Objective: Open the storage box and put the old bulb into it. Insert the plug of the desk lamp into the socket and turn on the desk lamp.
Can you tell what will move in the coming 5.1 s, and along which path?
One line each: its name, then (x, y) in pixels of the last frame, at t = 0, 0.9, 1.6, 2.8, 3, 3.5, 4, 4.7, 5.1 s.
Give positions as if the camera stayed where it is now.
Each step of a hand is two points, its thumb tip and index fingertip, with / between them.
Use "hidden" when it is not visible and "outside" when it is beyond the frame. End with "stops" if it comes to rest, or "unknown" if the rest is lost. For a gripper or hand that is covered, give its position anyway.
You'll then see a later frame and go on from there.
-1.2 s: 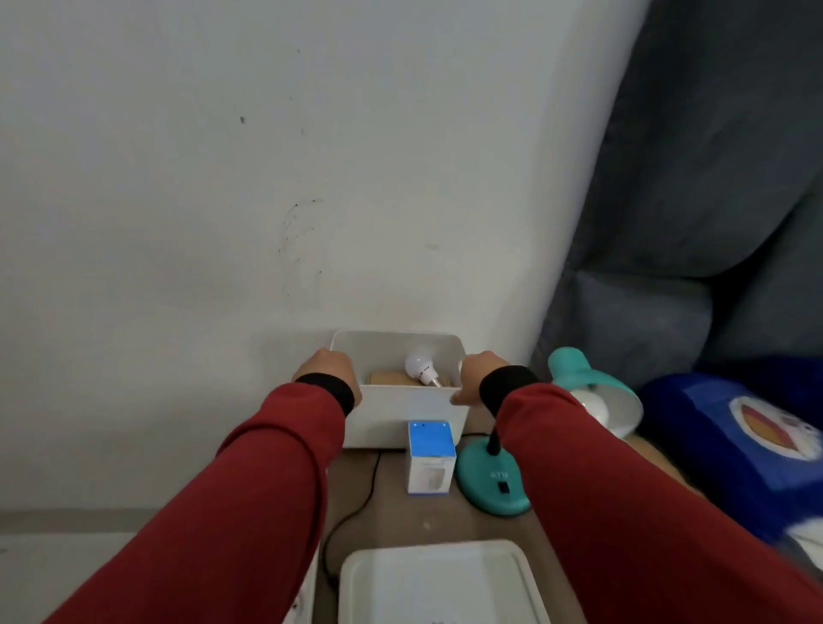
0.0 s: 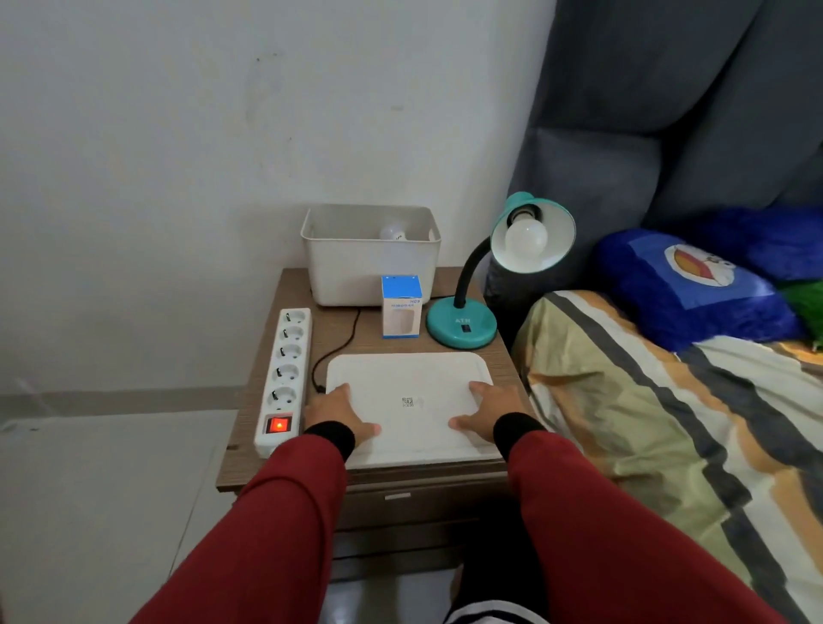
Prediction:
white storage box lid: (410, 405) (367, 215) (369, 222) stops
black lamp plug: (319, 387) (319, 387) (319, 387) (319, 387) (319, 387) (319, 387) (318, 388) (308, 368) (288, 365)
left hand: (380, 425)/(346, 396) (333, 232)/(298, 200) (334, 222)/(309, 212) (293, 239)/(280, 247) (270, 251)/(260, 255) (265, 325)/(242, 327) (294, 418)/(266, 377) stops
right hand: (450, 418)/(474, 380) (401, 227)/(431, 204) (405, 219)/(427, 217) (409, 235)/(415, 235) (390, 247)/(399, 248) (326, 328)/(338, 322) (313, 400)/(323, 369) (301, 363)/(301, 327) (280, 359)/(288, 347)

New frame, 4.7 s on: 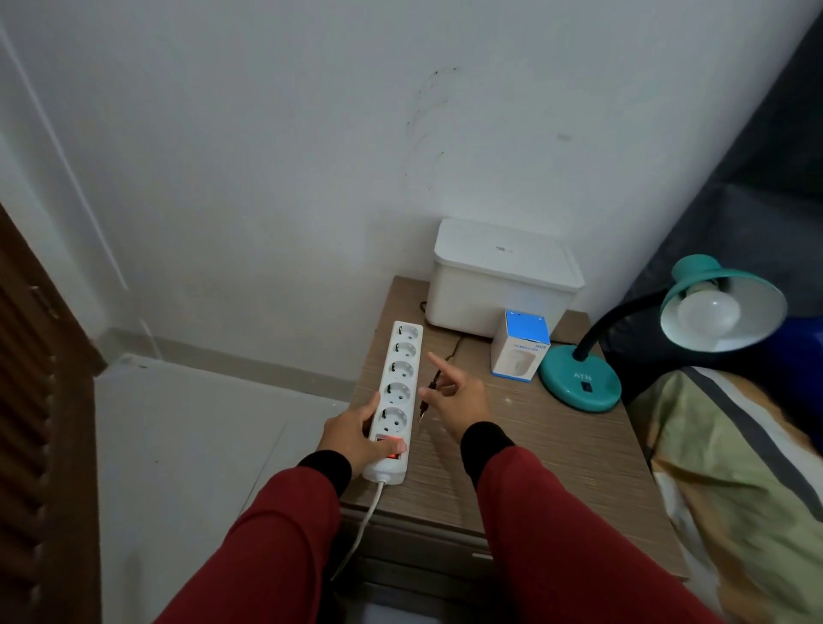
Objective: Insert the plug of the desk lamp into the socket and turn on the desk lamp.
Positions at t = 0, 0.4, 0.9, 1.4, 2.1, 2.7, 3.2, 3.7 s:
black lamp plug: (428, 398) (409, 389) (400, 386) (396, 391) stops
left hand: (407, 445)/(380, 390) (409, 444)/(378, 391) (410, 430)/(380, 378) (411, 431)/(379, 379) (404, 386)/(378, 373) (536, 337)/(520, 331) (583, 389)/(578, 365) (573, 394)/(567, 372)
right hand: (421, 390)/(426, 351) (400, 380)/(409, 369) (390, 383)/(398, 375) (390, 389)/(397, 380) (461, 382)/(466, 370) (578, 368)/(581, 362) (599, 404)/(595, 377) (587, 413)/(587, 390)

